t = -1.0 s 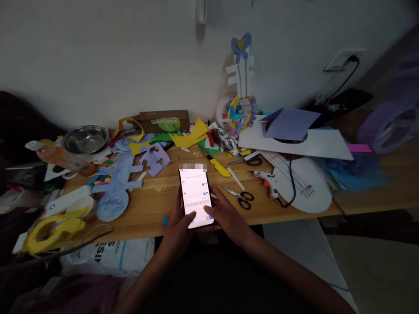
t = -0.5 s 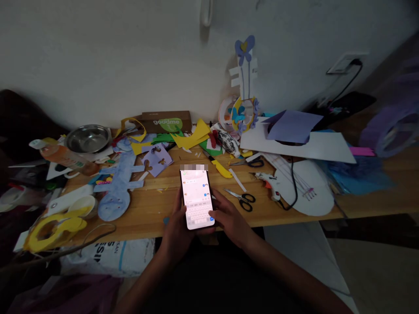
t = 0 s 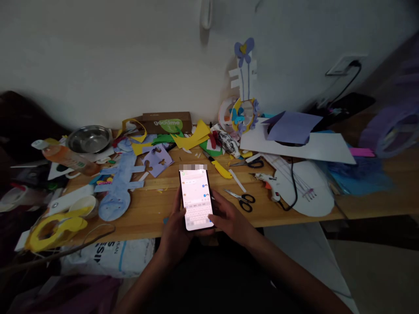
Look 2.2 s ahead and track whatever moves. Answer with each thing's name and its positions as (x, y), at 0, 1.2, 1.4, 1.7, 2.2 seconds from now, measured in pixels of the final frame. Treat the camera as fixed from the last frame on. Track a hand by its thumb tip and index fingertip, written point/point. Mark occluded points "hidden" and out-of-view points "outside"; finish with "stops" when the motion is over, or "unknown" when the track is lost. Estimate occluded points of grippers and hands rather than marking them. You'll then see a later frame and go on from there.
left hand: (189, 208)/(180, 187) (191, 208)/(184, 188) (195, 218)/(185, 189) (198, 230)/(186, 190) (198, 228)/(187, 189)
right hand: (206, 217)/(202, 188) (212, 219)/(212, 191) (208, 220)/(207, 191) stops

